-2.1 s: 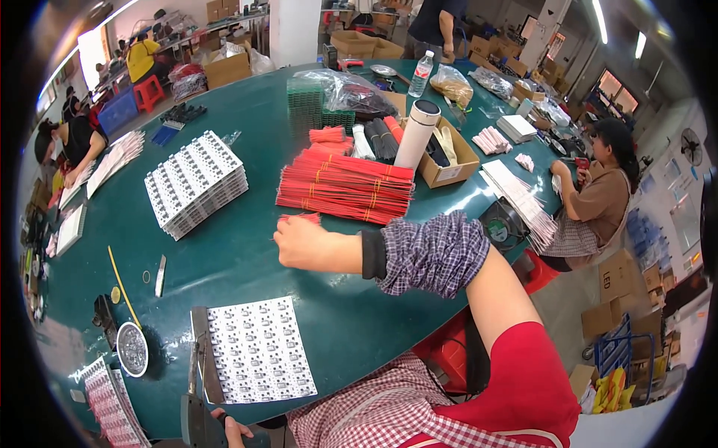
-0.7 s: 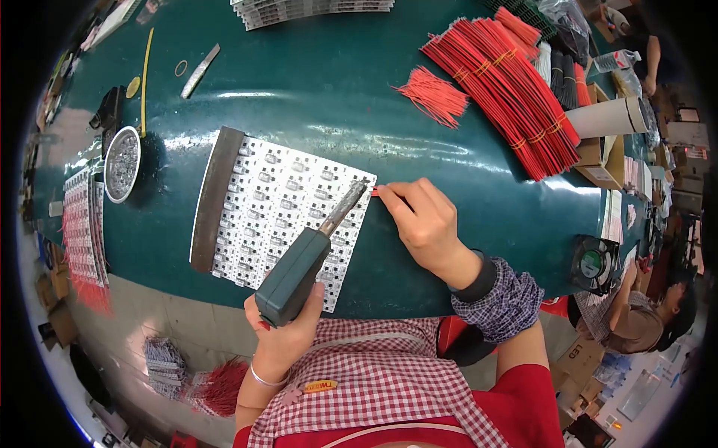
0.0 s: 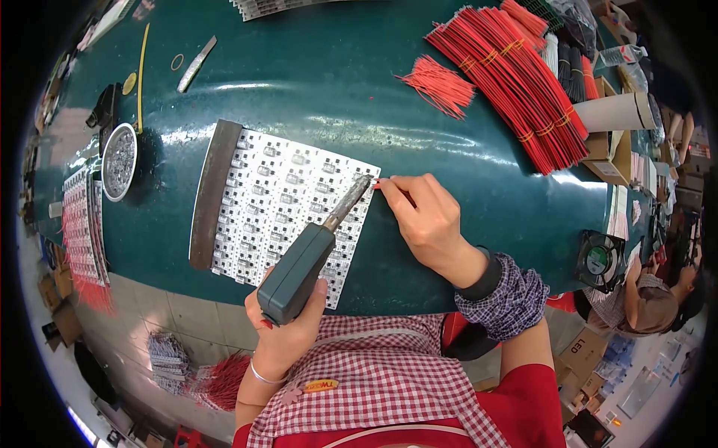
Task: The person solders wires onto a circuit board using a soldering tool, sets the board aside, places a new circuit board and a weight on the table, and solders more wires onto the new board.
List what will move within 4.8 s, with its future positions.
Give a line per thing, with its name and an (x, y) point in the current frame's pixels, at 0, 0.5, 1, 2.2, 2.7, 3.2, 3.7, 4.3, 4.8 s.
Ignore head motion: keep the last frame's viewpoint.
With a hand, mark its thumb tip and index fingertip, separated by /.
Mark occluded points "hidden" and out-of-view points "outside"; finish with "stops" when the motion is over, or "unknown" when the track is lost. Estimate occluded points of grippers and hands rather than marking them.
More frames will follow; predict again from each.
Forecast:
dark green soldering gun: (304, 260) (311, 259) (300, 267) (296, 277) (296, 281) (307, 280) (297, 285) (298, 286) (307, 285)
bunch of short red wires: (379, 184) (378, 184) (378, 184) (378, 187) (373, 202) (373, 201) (373, 201) stops
left hand: (325, 286)/(315, 279) (322, 282)/(316, 270) (318, 286)/(308, 275) (315, 296)/(305, 283) (313, 300)/(304, 288) (317, 300)/(310, 292) (313, 302)/(304, 291) (313, 305)/(305, 293) (316, 303)/(309, 299)

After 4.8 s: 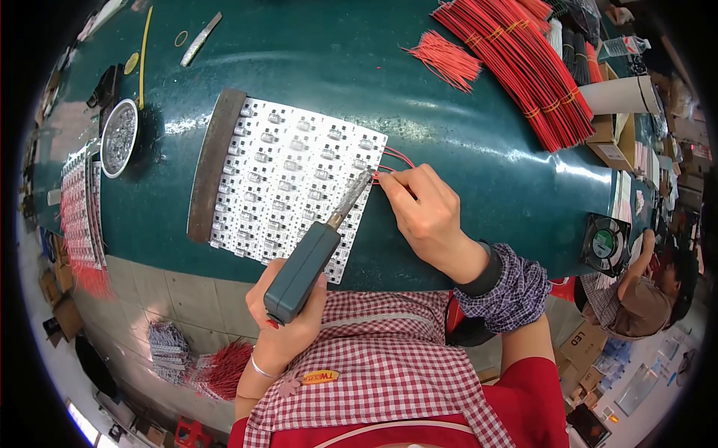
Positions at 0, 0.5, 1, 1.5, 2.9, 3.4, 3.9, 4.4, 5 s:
dark green soldering gun: (310, 259) (296, 263) (297, 269) (305, 271) (302, 274) stops
bunch of short red wires: (377, 177) (377, 178) (375, 188) (374, 190) stops
left hand: (319, 278)/(312, 273) (313, 280)/(305, 268) (312, 288)/(304, 275) (316, 288)/(309, 284) (316, 292)/(308, 282) (313, 292)/(306, 282) (315, 291)/(310, 283) (314, 296)/(304, 281) (314, 295)/(308, 287)

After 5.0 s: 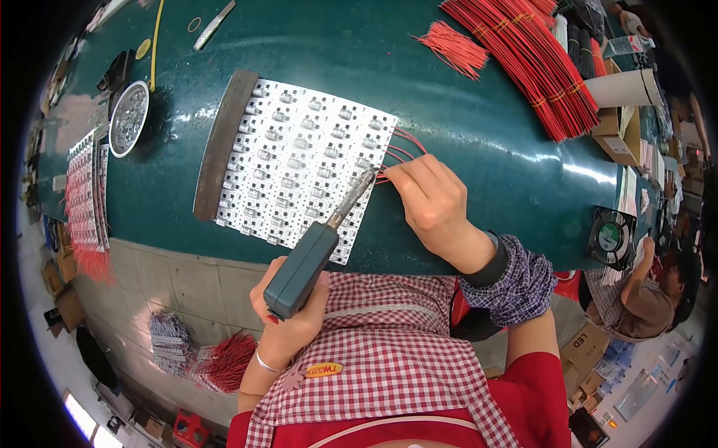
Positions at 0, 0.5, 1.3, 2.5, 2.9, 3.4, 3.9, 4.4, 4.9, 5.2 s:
dark green soldering gun: (309, 258) (296, 266) (305, 269) (290, 272) (299, 276) (307, 273) (296, 281) (297, 284) (304, 284) (305, 283)
bunch of short red wires: (381, 176) (380, 187) (379, 187) (463, 212) (383, 196) (380, 195) (380, 194) (378, 204) stops
left hand: (320, 277)/(314, 268) (313, 283)/(304, 269) (315, 287)/(309, 277) (306, 290)/(297, 274) (311, 293)/(302, 277) (315, 288)/(304, 282) (309, 296)/(300, 284) (310, 301)/(299, 282) (311, 299)/(304, 288) (311, 299)/(304, 290)
right hand: (403, 183)/(395, 172) (400, 191)/(394, 180) (395, 197)/(389, 188) (464, 223)/(461, 211) (397, 204)/(389, 193) (395, 203)/(387, 192) (394, 203)/(387, 191) (392, 215)/(385, 205) stops

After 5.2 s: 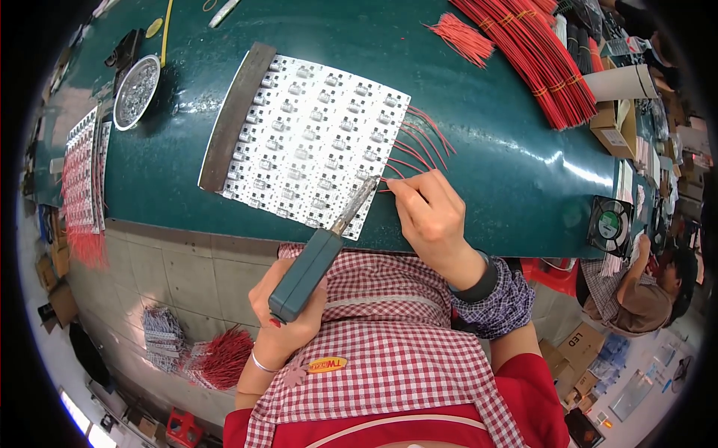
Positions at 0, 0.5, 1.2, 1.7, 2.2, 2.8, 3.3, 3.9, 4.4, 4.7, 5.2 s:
dark green soldering gun: (313, 262) (299, 271) (310, 267) (295, 275) (294, 277) (302, 278) (284, 288) (268, 259) (248, 246) (245, 241) (252, 240)
bunch of short red wires: (385, 185) (385, 189) (384, 188) (384, 186) (383, 187) (380, 197) (382, 195) (417, 165) stops
left hand: (318, 280)/(312, 270) (313, 288)/(305, 271) (317, 283)/(312, 275) (311, 291)/(300, 273) (310, 293)/(300, 277) (311, 295)/(306, 285) (304, 296)/(296, 284) (286, 276)/(272, 259) (289, 292)/(265, 245) (278, 284)/(259, 242) (284, 284)/(270, 243)
right hand: (398, 191)/(398, 185) (400, 194)/(396, 184) (400, 196)/(395, 185) (399, 197)/(393, 184) (400, 207)/(388, 184) (393, 208)/(389, 198) (393, 206)/(391, 198) (462, 67)/(467, 52) (446, 43)/(448, 38) (445, 38)/(447, 34) (445, 36)/(445, 30)

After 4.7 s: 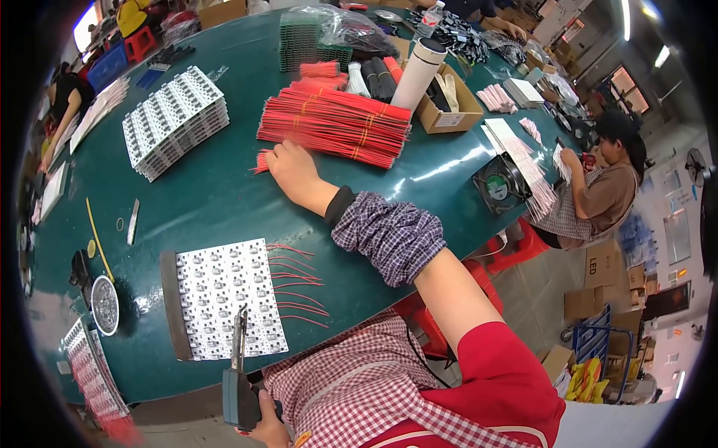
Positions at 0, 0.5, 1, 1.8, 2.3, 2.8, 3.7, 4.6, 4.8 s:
dark green soldering gun: (238, 389) (239, 385) (240, 384) (261, 394) (260, 398) (277, 393) (277, 404) (284, 403) (284, 404)
bunch of short red wires: hidden hidden (272, 160) (279, 250) (291, 321) (290, 323) (290, 323) (292, 332) (292, 332)
left hand: (280, 409)/(249, 386) (281, 406)/(254, 382) (270, 392)/(253, 378) (280, 395)/(269, 393) (284, 407)/(267, 396) (290, 402)/(282, 395) (295, 411)/(283, 404) stops
right hand: (275, 167)/(274, 163) (274, 165)/(272, 159) (278, 163)/(273, 161) (315, 206)/(312, 205) (305, 316)/(290, 315) (308, 323)/(293, 316) (307, 325)/(293, 316) (310, 329)/(293, 326) (309, 329)/(293, 326)

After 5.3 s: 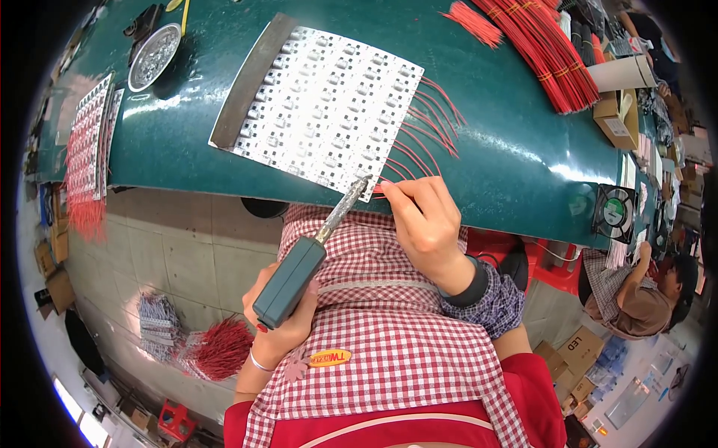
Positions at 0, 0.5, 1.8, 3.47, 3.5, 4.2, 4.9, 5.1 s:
dark green soldering gun: (297, 270) (305, 266) (299, 279) (300, 283) (300, 284) (275, 287) (281, 278) (282, 278)
bunch of short red wires: (379, 192) (377, 191) (371, 202) (372, 207) (372, 207) (352, 205) (345, 196) (345, 195)
left hand: (309, 286)/(302, 272) (314, 282)/(306, 272) (310, 293)/(302, 277) (305, 299)/(301, 288) (305, 300)/(300, 288) (293, 298)/(282, 283) (293, 292)/(285, 281) (293, 291)/(286, 283)
right hand: (396, 203)/(392, 183) (393, 203)/(388, 185) (389, 212)/(382, 198) (390, 219)/(383, 201) (389, 219)/(383, 201) (372, 219)/(362, 204) (361, 203)/(350, 195) (361, 203)/(351, 195)

